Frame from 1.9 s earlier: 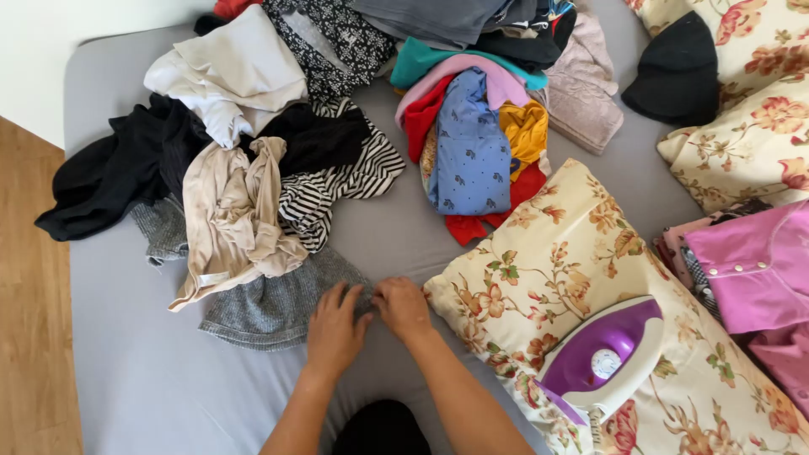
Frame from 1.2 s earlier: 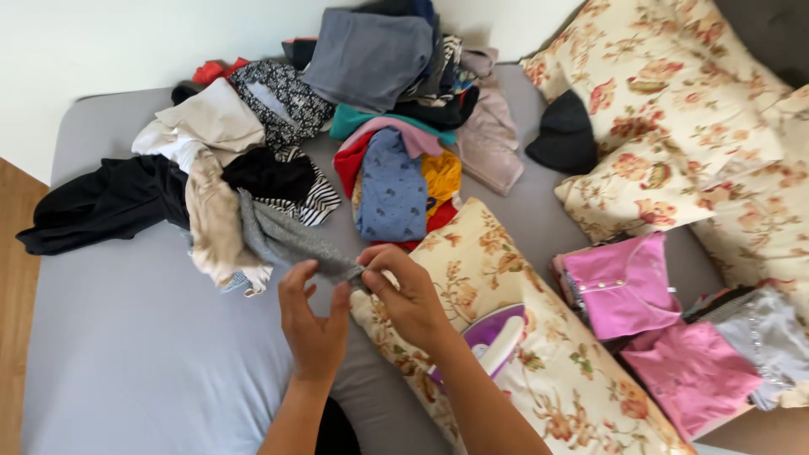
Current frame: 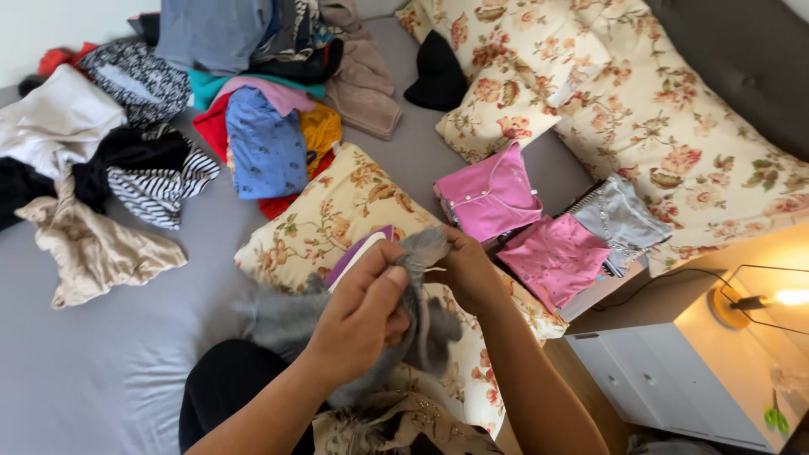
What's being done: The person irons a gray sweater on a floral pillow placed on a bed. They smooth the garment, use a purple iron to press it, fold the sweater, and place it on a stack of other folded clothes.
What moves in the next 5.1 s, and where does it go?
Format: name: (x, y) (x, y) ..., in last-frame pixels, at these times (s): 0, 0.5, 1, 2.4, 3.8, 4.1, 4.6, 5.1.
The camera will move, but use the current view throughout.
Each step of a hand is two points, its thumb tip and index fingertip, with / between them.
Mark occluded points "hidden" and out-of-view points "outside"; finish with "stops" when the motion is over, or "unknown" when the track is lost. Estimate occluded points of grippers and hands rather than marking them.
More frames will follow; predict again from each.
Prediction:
gray ribbed sweater: (367, 322) (423, 204) (415, 304) (448, 335) (443, 347) (462, 343) (451, 341) (448, 329)
left hand: (397, 270)/(415, 274) (342, 111)/(359, 118) (378, 270)/(382, 262) (439, 331)/(436, 294) (464, 292)/(470, 291) (460, 340)/(462, 302) (470, 286)/(479, 279) (435, 244)/(435, 193)
right hand: (422, 248)/(421, 237) (535, 158)/(533, 153) (451, 280)/(444, 274) (506, 302)/(503, 286) (468, 387)/(462, 338) (497, 336)/(474, 323) (463, 348)/(467, 323) (484, 358)/(466, 331)

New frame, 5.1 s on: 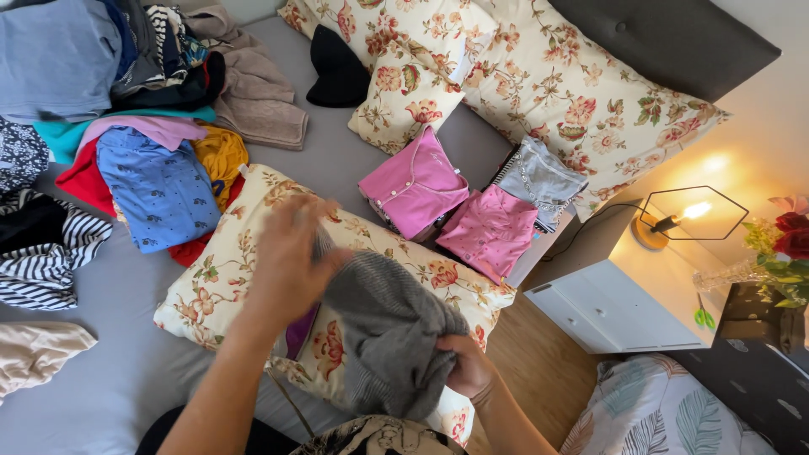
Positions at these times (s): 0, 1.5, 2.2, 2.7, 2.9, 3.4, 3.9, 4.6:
gray ribbed sweater: (392, 331) (366, 317) (393, 303) (390, 331) (399, 333) (413, 319) (423, 339) (430, 332)
left hand: (350, 254)/(334, 204) (285, 236)/(284, 243) (397, 328)/(399, 329) (390, 358)/(392, 359) (377, 332)/(385, 329) (373, 309)/(365, 294) (393, 317)/(397, 314) (388, 348)/(399, 330)
right hand: (440, 345)/(418, 324) (446, 347)/(446, 325) (445, 313)/(429, 303) (426, 354)/(419, 322) (436, 342)/(429, 320) (465, 301)/(447, 305) (467, 334)/(447, 318) (459, 335)/(444, 309)

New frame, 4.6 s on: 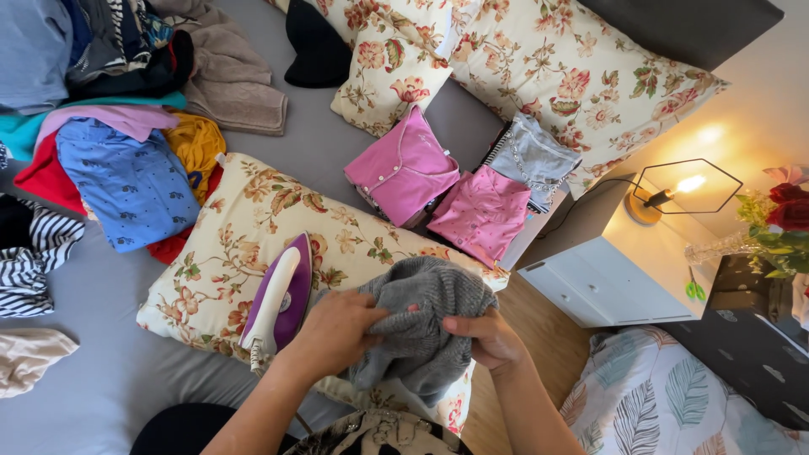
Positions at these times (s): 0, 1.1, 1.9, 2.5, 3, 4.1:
gray ribbed sweater: (420, 322) (386, 280) (272, 271) (420, 127) (409, 283) (410, 331)
left hand: (377, 340)/(388, 321) (289, 300)/(288, 256) (112, 209)/(106, 177) (227, 47)/outside (288, 361)/(322, 347) (352, 331)/(343, 305)
right hand: (449, 324)/(433, 298) (423, 320)/(410, 312) (399, 380)/(386, 316) (592, 270)/(689, 211) (489, 381)/(494, 367) (456, 357)/(464, 330)

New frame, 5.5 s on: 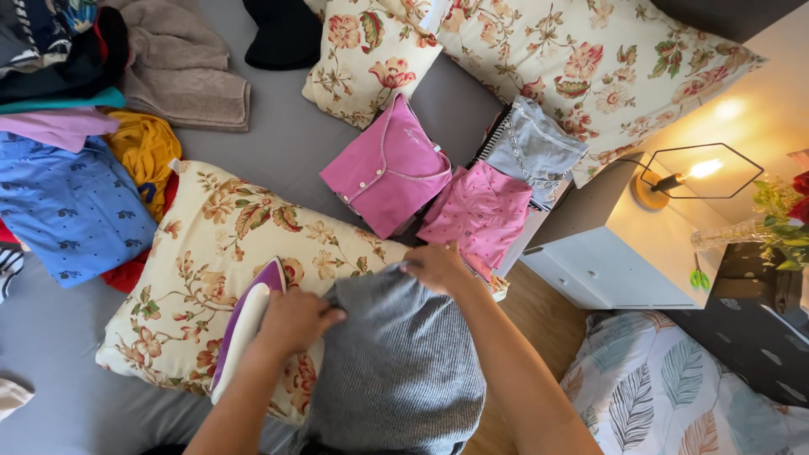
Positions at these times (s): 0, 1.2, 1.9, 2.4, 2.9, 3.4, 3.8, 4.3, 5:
gray ribbed sweater: (398, 360) (398, 336) (395, 356) (386, 357) (387, 360) (370, 385) (345, 285) (345, 289) (384, 396)
purple and white iron: (247, 326) (247, 326) (254, 329) (210, 386) (205, 410) (214, 434) stops
left hand: (339, 311)/(323, 316) (325, 232)/(317, 220) (261, 343)/(246, 299) (211, 390)/(187, 398) (259, 407)/(238, 388) (234, 375)/(243, 371) (246, 287)/(215, 261) (222, 335)/(215, 350) outside
right hand: (409, 269)/(403, 267) (433, 235)/(451, 249) (428, 288)/(455, 240) (431, 283)/(453, 246) (436, 282)/(445, 264) (549, 284)/(543, 272) (504, 280)/(519, 264) (469, 365)/(462, 351) outside

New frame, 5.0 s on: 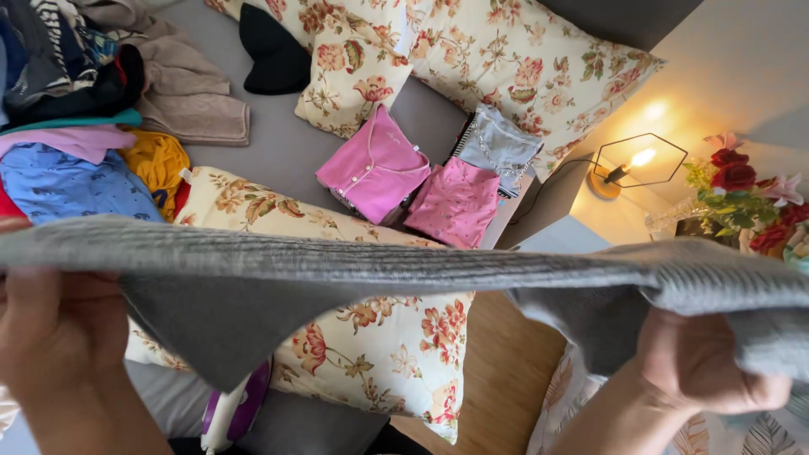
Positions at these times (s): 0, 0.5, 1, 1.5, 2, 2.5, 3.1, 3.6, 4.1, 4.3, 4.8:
gray ribbed sweater: (379, 272) (344, 287) (332, 278) (328, 286) (332, 275) (352, 268) stops
purple and white iron: (236, 404) (236, 404) (236, 404) (236, 404) (246, 402) (358, 296) (373, 308) (376, 297) (349, 284) (303, 285) (312, 298)
left hand: (33, 253)/(27, 229) (249, 272)/(217, 255) (206, 333)/(187, 332) (233, 367)/(209, 377) (251, 407)/(227, 356) (368, 329)/(382, 291) (376, 337)/(390, 310) (385, 317)/(387, 289) (365, 292)/(356, 266) (320, 284)/(305, 263) (324, 314)/(328, 286)
right hand: (760, 337)/(789, 286) (473, 246)/(504, 219) (452, 346)/(452, 346) (422, 424)/(428, 434) (402, 345)/(410, 336) (466, 318)/(471, 329) (461, 338)/(472, 305) (456, 356)/(474, 305) (453, 352)/(471, 310) (454, 352)/(472, 310) (461, 344)/(469, 314)

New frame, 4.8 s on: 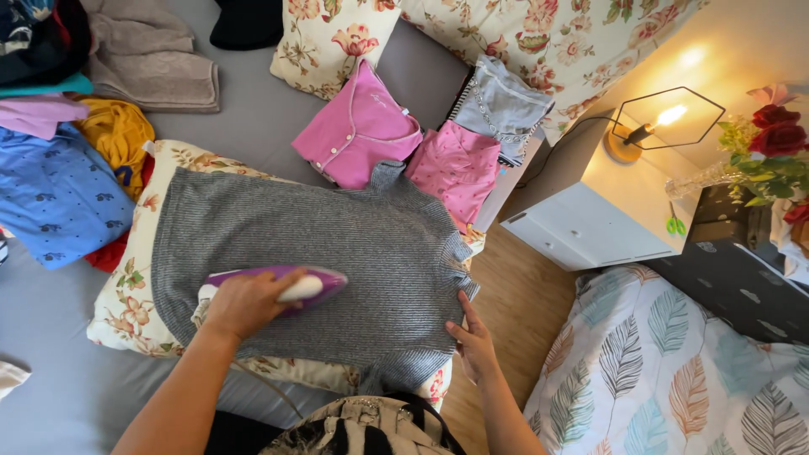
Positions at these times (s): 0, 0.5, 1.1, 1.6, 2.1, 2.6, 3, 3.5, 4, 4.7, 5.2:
gray ribbed sweater: (316, 259) (316, 259) (319, 260) (299, 274) (308, 299) stops
purple and white iron: (272, 292) (214, 281) (154, 352) (65, 370) (78, 353) (320, 275) (306, 261) (345, 268) (384, 263) (359, 263) (188, 279)
left hand: (298, 299)/(302, 268) (222, 267)/(201, 237) (205, 342)/(196, 335) (114, 370)/(100, 361) (111, 354)/(69, 299) (346, 283)/(354, 259) (334, 263)/(331, 238) (367, 280)/(377, 254) (408, 279)/(418, 256) (385, 264)/(385, 242) (203, 267)/(186, 248)
right hand: (448, 328)/(459, 295) (447, 328)/(461, 293) (447, 332)/(449, 311) (444, 390)/(444, 370) (442, 367)/(437, 359) (446, 271)/(456, 268) (445, 277)/(442, 257) (447, 281)/(454, 249) (442, 288)/(450, 250) (443, 292)/(452, 255) (441, 284)/(448, 252)

